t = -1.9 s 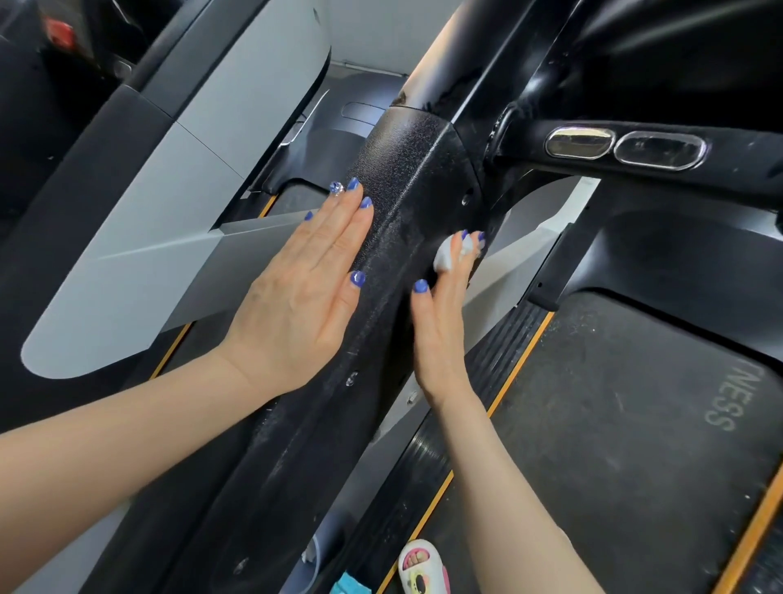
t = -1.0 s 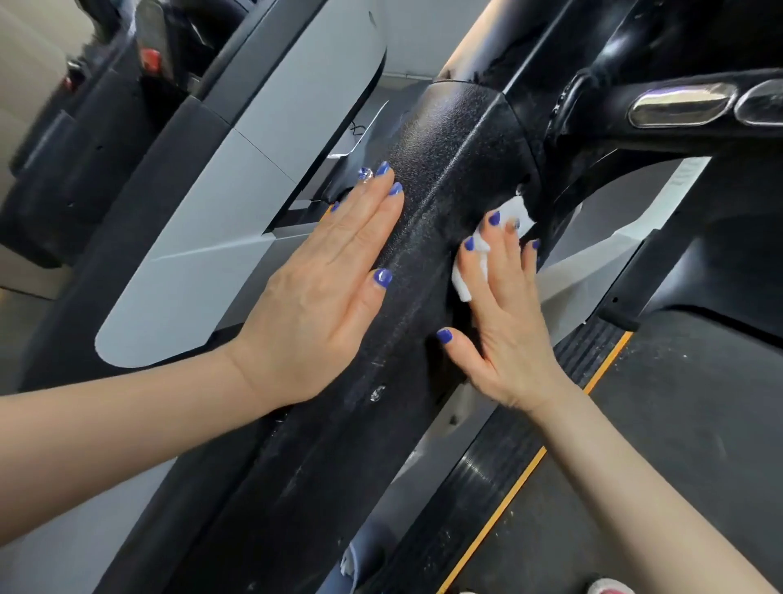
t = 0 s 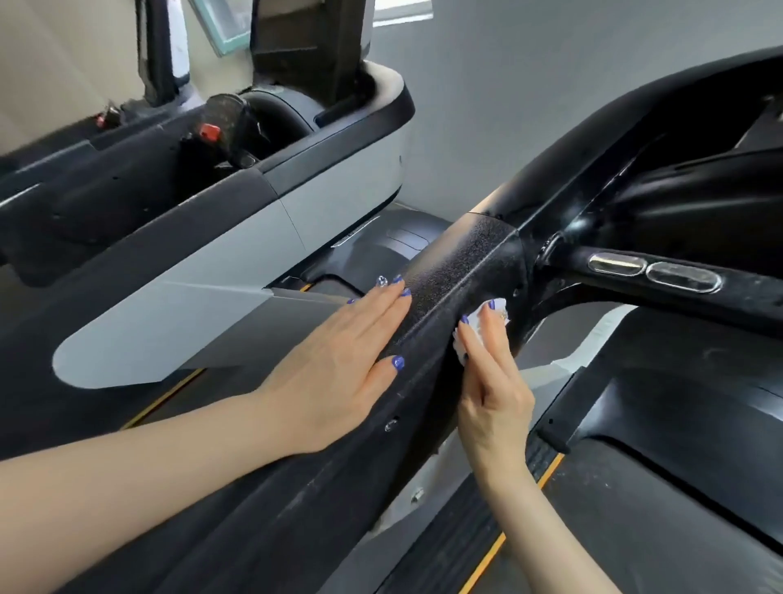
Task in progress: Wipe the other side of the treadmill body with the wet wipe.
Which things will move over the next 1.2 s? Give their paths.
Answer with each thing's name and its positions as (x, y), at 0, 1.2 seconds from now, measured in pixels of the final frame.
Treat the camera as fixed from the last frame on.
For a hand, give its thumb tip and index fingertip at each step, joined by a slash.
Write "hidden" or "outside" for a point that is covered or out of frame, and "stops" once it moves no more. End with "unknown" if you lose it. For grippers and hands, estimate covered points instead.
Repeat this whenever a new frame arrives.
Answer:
white wet wipe: (480, 326) (448, 428)
right hand: (474, 355)/(463, 322) (416, 473)/(439, 421)

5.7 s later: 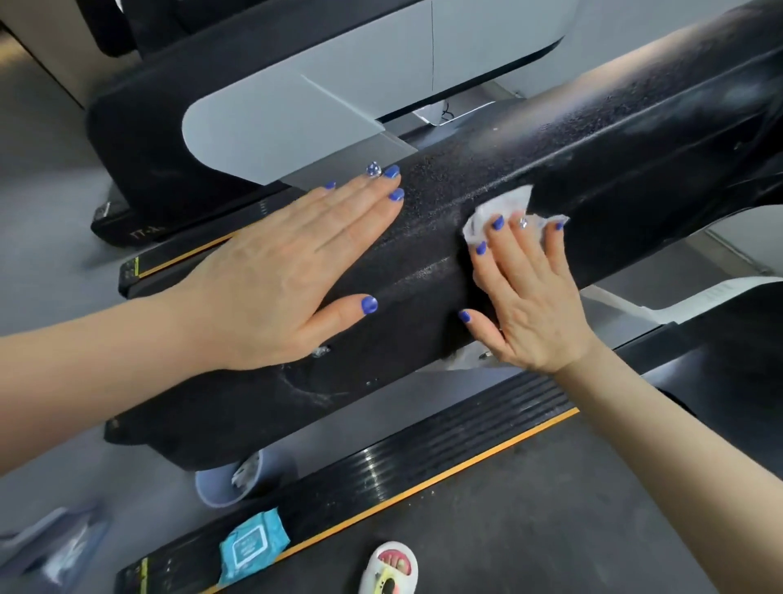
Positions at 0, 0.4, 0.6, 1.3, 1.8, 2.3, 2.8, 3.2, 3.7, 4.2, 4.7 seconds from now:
white wet wipe: (507, 218) (497, 269) (513, 281) (490, 206) (440, 249) (457, 326) (429, 319) (389, 233) (318, 262) (398, 336) (336, 377)
left hand: (375, 288)/(391, 185) (378, 307)/(387, 189) (379, 308)/(388, 187) (375, 299)/(388, 182) (360, 293)/(383, 178) (304, 342)/(334, 236) (314, 328)/(340, 223) (304, 311)/(324, 213) (229, 343)/(228, 261) (232, 350)/(225, 261) (224, 347)/(222, 264)
right hand: (463, 300)/(472, 228) (482, 323)/(462, 278) (511, 327)/(482, 290) (438, 279)/(458, 198) (397, 330)/(407, 255) (441, 370)/(422, 329) (432, 349)/(395, 323) (369, 319)/(362, 240) (307, 347)/(284, 281) (410, 372)/(365, 347) (360, 397)/(311, 382)

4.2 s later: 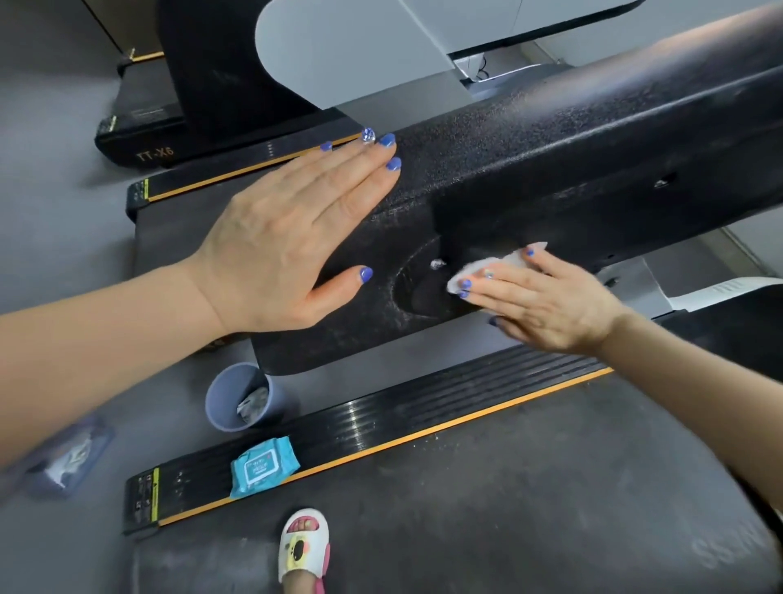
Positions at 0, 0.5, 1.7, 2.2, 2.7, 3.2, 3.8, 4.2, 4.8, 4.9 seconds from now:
white wet wipe: (492, 266) (419, 300) (369, 306) (320, 338) (379, 242) (340, 254) (348, 261) (313, 246) (281, 310) (265, 305)
left hand: (368, 245)/(381, 150) (361, 241)/(380, 152) (302, 290)/(306, 195) (273, 296)/(281, 206) (252, 310)/(253, 227) (228, 368)/(221, 293) (361, 337)/(306, 268) (359, 266)/(263, 261) (307, 333)/(254, 291) (285, 317)/(241, 283)
right hand: (491, 304)/(463, 271) (437, 323)/(399, 300) (373, 336)/(332, 312) (369, 353)/(307, 344) (377, 302)/(335, 262) (375, 283)/(305, 267) (363, 184)/(323, 116) (277, 141)/(279, 100) (282, 149)/(292, 120) (282, 149)/(294, 124)

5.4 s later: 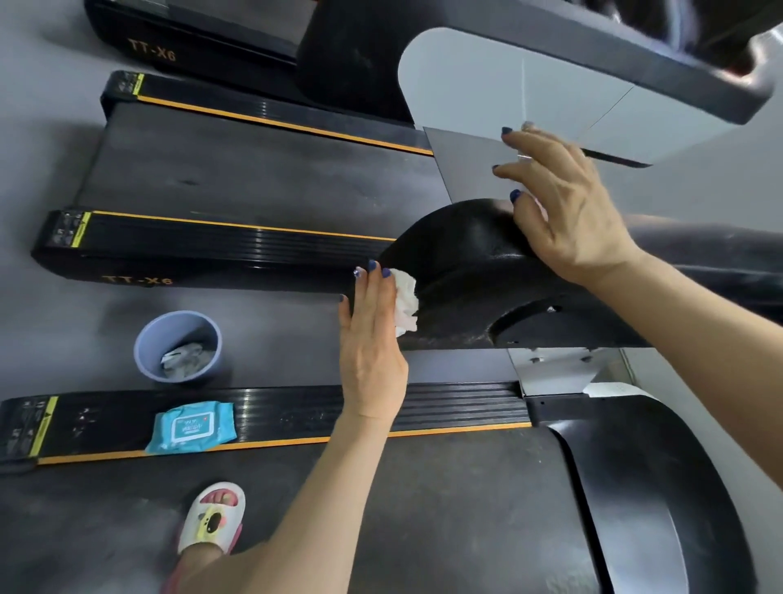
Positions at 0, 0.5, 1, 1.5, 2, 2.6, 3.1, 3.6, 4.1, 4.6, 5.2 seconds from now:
white wet wipe: (399, 301) (427, 216) hidden hidden hidden (481, 199) (482, 207) (465, 213) (457, 238) (452, 223) (453, 224)
left hand: (381, 337)/(377, 272) (387, 229)/(430, 201) (460, 205)/(475, 199) (479, 198)/(485, 191) (505, 213)/(507, 209) (471, 213)/(487, 195) (469, 215)/(482, 203) (461, 217)/(460, 208) (445, 244)/(446, 229) (444, 224)/(465, 216) (408, 228)/(455, 229)
right hand: (520, 189)/(501, 175) (542, 178)/(535, 162) (532, 163)/(537, 155) (538, 174)/(538, 158) (565, 193)/(580, 156) (569, 189)/(642, 168) (568, 183)/(621, 176) (544, 198)/(556, 190) (549, 188)/(548, 186) (563, 205)/(571, 195) (555, 200)/(559, 201)

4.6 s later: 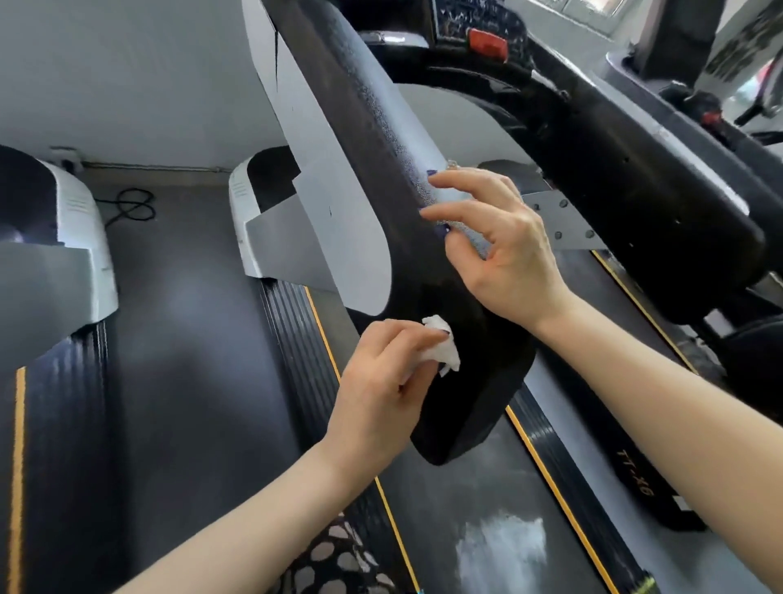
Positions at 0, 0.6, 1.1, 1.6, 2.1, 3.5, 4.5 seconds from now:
white wet wipe: (440, 344) (436, 344) (423, 405) (393, 380) (403, 355) (411, 302) (407, 239)
left hand: (424, 356)/(429, 330) (467, 396)/(444, 341) (462, 452)/(432, 399) (431, 414)/(396, 372) (438, 390)/(407, 341) (451, 351)/(428, 291) (439, 296)/(422, 237)
right hand: (457, 226)/(431, 214) (450, 232)/(425, 226) (442, 240)/(416, 236) (447, 239)/(420, 237) (444, 241)/(420, 237) (447, 227)/(430, 202) (455, 193)/(437, 168)

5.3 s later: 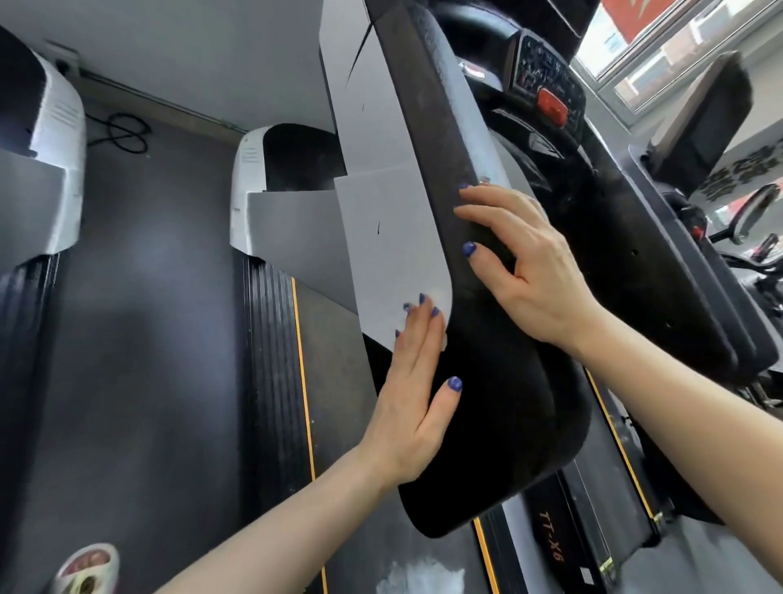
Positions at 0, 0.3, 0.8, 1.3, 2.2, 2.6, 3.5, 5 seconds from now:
white wet wipe: (423, 323) (393, 325) (392, 327) (391, 329) (444, 311) (473, 301) (482, 250) (374, 255)
left hand: (453, 367)/(431, 309) (416, 364)/(396, 314) (391, 303)/(367, 268) (429, 367)/(405, 319) (443, 263)/(412, 215) (490, 353)/(482, 287) (488, 302)/(497, 239) (395, 278)/(376, 242)
right hand: (472, 243)/(461, 212) (471, 245)/(461, 215) (471, 247)/(461, 220) (471, 245)/(462, 220) (490, 231)/(480, 203) (505, 228)/(485, 205) (532, 163)/(504, 144) (444, 175)/(431, 160)

